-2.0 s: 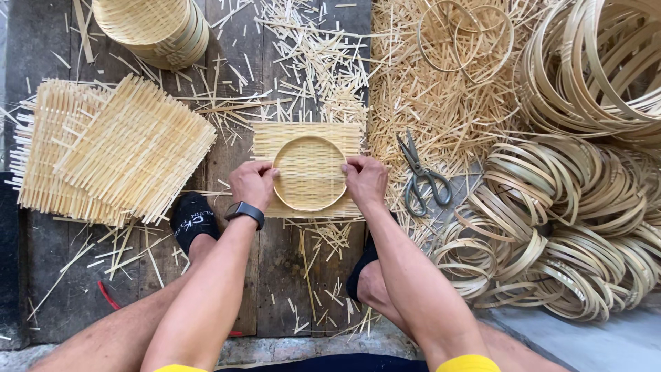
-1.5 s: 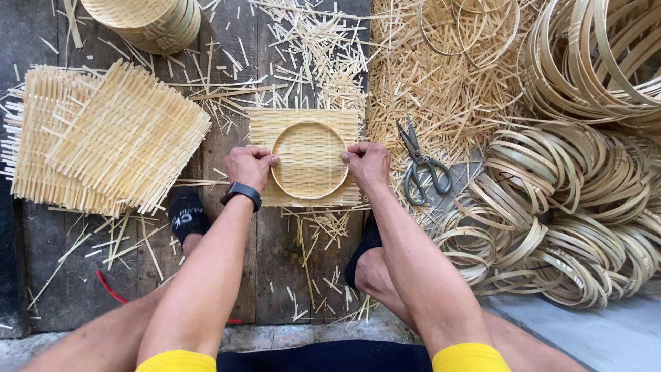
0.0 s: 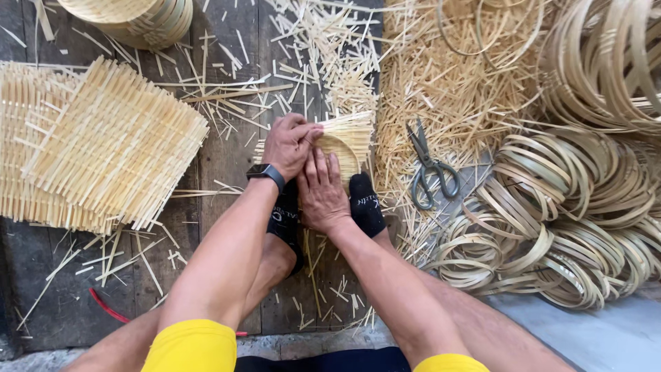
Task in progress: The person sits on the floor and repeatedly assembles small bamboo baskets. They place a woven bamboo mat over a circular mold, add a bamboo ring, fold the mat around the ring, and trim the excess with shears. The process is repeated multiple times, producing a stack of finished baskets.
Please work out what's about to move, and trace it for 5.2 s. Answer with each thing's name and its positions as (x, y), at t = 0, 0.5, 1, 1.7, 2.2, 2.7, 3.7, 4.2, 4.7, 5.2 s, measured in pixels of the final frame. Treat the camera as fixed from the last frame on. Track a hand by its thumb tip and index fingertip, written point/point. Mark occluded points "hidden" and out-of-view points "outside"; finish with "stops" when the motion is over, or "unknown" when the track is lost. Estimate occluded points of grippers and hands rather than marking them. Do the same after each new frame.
woven bamboo mat: (330, 150) (323, 174) (317, 170) (296, 147) (298, 145) (315, 151) (345, 150) (344, 150) (337, 147) hidden
round wooden mold: hidden hidden hidden (322, 173) (330, 166) (337, 175) (336, 178) (336, 178) (333, 179) (338, 181)
metal shears: (429, 168) (429, 168) (429, 168) (420, 169) (410, 189) (376, 176) (387, 178) (391, 177) (384, 176) (377, 173)
left hand: (319, 132)/(319, 127) (321, 125)/(319, 129) (317, 131)/(312, 132) (334, 201)/(311, 158) (346, 190)/(343, 142) (353, 193)/(324, 149) (332, 206)/(350, 158) (342, 211)/(340, 158) (351, 200)/(327, 154) (340, 208)/(351, 159)
right hand: (299, 193)/(299, 155) (328, 129)/(326, 121) (351, 113)/(341, 115) (415, 202)/(438, 183) (402, 215)/(414, 208) (383, 193)/(405, 182) (402, 181)/(410, 177) (404, 182)/(412, 177) (394, 188)/(411, 174) (395, 185)/(406, 178)

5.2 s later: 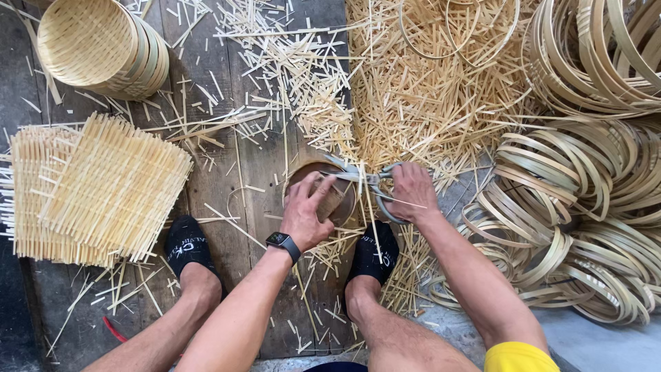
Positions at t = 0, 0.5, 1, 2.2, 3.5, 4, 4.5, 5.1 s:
round wooden mold: (320, 194) (319, 192) (320, 191) (318, 196) (324, 203) (320, 209) (311, 204) (315, 233)
metal shears: (370, 180) (367, 179) (370, 176) (405, 159) (425, 179) stops
left hand: (326, 220)/(330, 172) (342, 211)/(331, 176) (340, 215)/(341, 186) (319, 198)/(290, 162) (293, 169)/(283, 164) (293, 191)/(292, 198) (302, 205)/(307, 205) (308, 189)/(312, 177)
right hand: (389, 190)/(400, 182) (387, 191)/(397, 179) (393, 182)/(399, 178) (399, 175)/(420, 176) (356, 194)/(359, 191) (357, 194)/(356, 197) (345, 204)/(347, 208) (332, 215)/(337, 200)

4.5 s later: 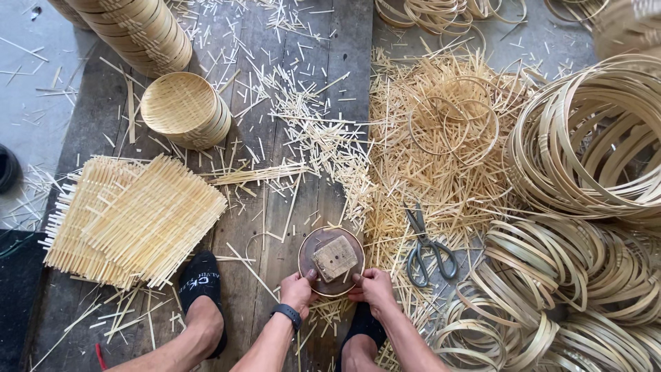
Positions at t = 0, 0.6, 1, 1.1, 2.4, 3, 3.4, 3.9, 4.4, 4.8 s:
woven bamboo mat: hidden (340, 257) (307, 251) (305, 251) (283, 17) (283, 17) hidden hidden hidden hidden
bamboo ring: hidden (340, 258) (306, 253) (304, 254) hidden hidden hidden hidden hidden hidden
round wooden mold: (332, 261) (348, 270) (358, 273) (368, 271) (327, 257) (326, 262) (325, 265) (325, 265) (325, 265) hidden
woven bamboo mat: (154, 220) (154, 220) (154, 220) (154, 220) (154, 220) (154, 220) (154, 220) (170, 220) (174, 216) (331, 260)
bunch of bamboo offcuts: (330, 147) (330, 147) (330, 147) (330, 147) (330, 147) (393, 162) hidden hidden hidden hidden
left hand: (314, 270)/(318, 272) (335, 245)/(336, 238) (277, 231)/(285, 250) (278, 240)/(278, 247) (293, 201)/(270, 179) (414, 182)/(398, 161) (397, 232)/(357, 203) (236, 236)/(202, 201) (182, 225)/(182, 211) (325, 308)/(339, 292)
right hand: (354, 274)/(356, 278) (349, 274)/(352, 265) (382, 287)/(368, 265) (393, 287)/(376, 263) (352, 272)/(346, 276) (360, 322)/(352, 323) (355, 304)/(348, 305) (369, 300)/(362, 298) (375, 292)/(367, 292) (371, 267)/(367, 262)

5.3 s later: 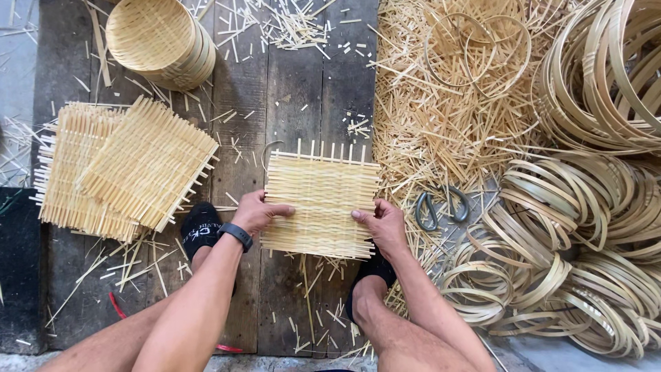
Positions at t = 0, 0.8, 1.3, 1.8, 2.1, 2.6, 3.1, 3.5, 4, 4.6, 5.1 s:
woven bamboo mat: (320, 204) (323, 201) (329, 199) (334, 197) (326, 194) stops
bamboo ring: hidden hidden hidden (556, 324) (622, 297) (404, 260) (388, 297) (386, 283) (346, 213) (339, 207) (333, 194)
left hand: (291, 209)/(286, 197) (289, 208)/(276, 192) (294, 203)/(291, 193) (302, 200)/(293, 188) (316, 161)/(310, 155) (371, 202)/(381, 206) (356, 175)/(345, 235) (342, 179)/(350, 225) (316, 155)/(316, 178) (299, 154)/(288, 178) (293, 165)/(295, 159)
right hand: (353, 214)/(358, 205) (370, 214)/(380, 205) (569, 303)/(577, 304) (546, 324)/(545, 327) (561, 308)/(559, 302) (436, 230)/(447, 206) (370, 238)/(366, 230) (363, 218)/(364, 203) (416, 180)/(405, 204) (409, 173)/(411, 208) (378, 187)/(383, 180)

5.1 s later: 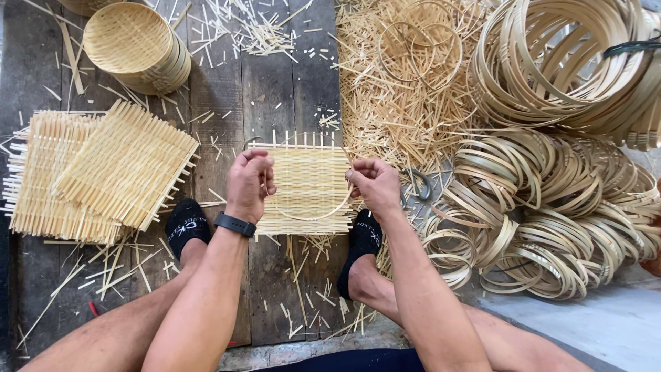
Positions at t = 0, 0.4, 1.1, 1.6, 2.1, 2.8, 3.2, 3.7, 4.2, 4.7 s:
round wooden mold: hidden hidden hidden hidden hidden hidden hidden (325, 186) (302, 210) (309, 196)
metal shears: (417, 183) (417, 183) (417, 183) (417, 183) (417, 183) (417, 183) (417, 183) (417, 183) (408, 195) (418, 213)
woven bamboo mat: (301, 188) (301, 188) (301, 188) (301, 188) (301, 188) (311, 175) (308, 199) (320, 172) (273, 194) (276, 189)
bamboo ring: (308, 183) (304, 193) (306, 196) (304, 197) (302, 199) (309, 190) (308, 199) hidden hidden hidden
left hand: (269, 159)/(269, 154) (268, 188)/(266, 183) (272, 191)/(267, 188) (271, 191)/(267, 186) (268, 191)/(266, 185) (304, 159)/(304, 157) (303, 158)/(300, 167) (326, 188)/(316, 178) (278, 240)/(285, 227) (327, 211)/(306, 176)
right hand: (347, 173)/(350, 167) (336, 186)/(339, 181) (336, 190)/(339, 186) (335, 189)/(338, 185) (328, 192)/(336, 181) (295, 222)/(290, 183) (316, 154)/(314, 173) (446, 141)/(456, 143) (399, 210)/(418, 192) (425, 230)/(431, 227)

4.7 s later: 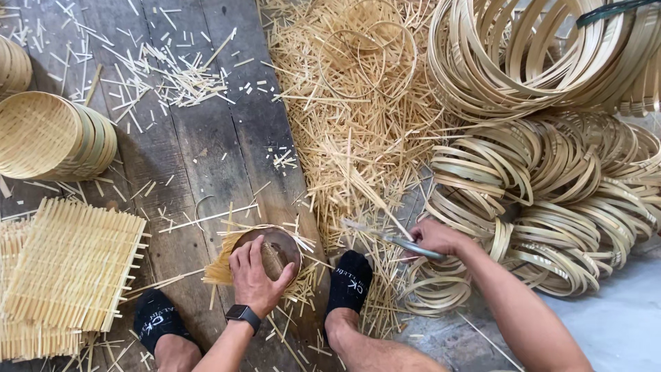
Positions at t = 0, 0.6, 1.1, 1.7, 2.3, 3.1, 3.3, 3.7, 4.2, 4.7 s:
round wooden mold: (266, 257) (261, 253) (259, 243) (266, 236) (270, 239) (271, 239) (266, 245) (265, 239) (262, 240) (267, 242)
metal shears: (398, 241) (394, 138) (377, 235) (319, 226) (330, 217) (323, 211) (337, 212) (336, 212) (330, 217) (324, 215)
woven bamboo mat: (227, 260) (221, 256) (233, 222) (239, 215) (257, 204) (268, 211) (269, 215) (264, 209) (259, 212) (256, 211)
left hand: (290, 268)/(259, 237) (283, 260)/(229, 245) (272, 260)/(244, 222) (282, 251)/(260, 220) (278, 259)/(277, 222) (291, 252)/(268, 217) (283, 262)/(273, 221) (293, 262)/(259, 222) (280, 256)/(253, 221) (274, 271)/(270, 230)
right hand: (408, 259)/(415, 253) (396, 140)/(404, 141) (371, 254)/(388, 256) (328, 245)/(347, 226) (343, 218)/(354, 214) (339, 222)/(347, 208) (349, 210)/(356, 208) (353, 211)/(349, 206) (349, 217)/(349, 211) (345, 218)/(353, 217)

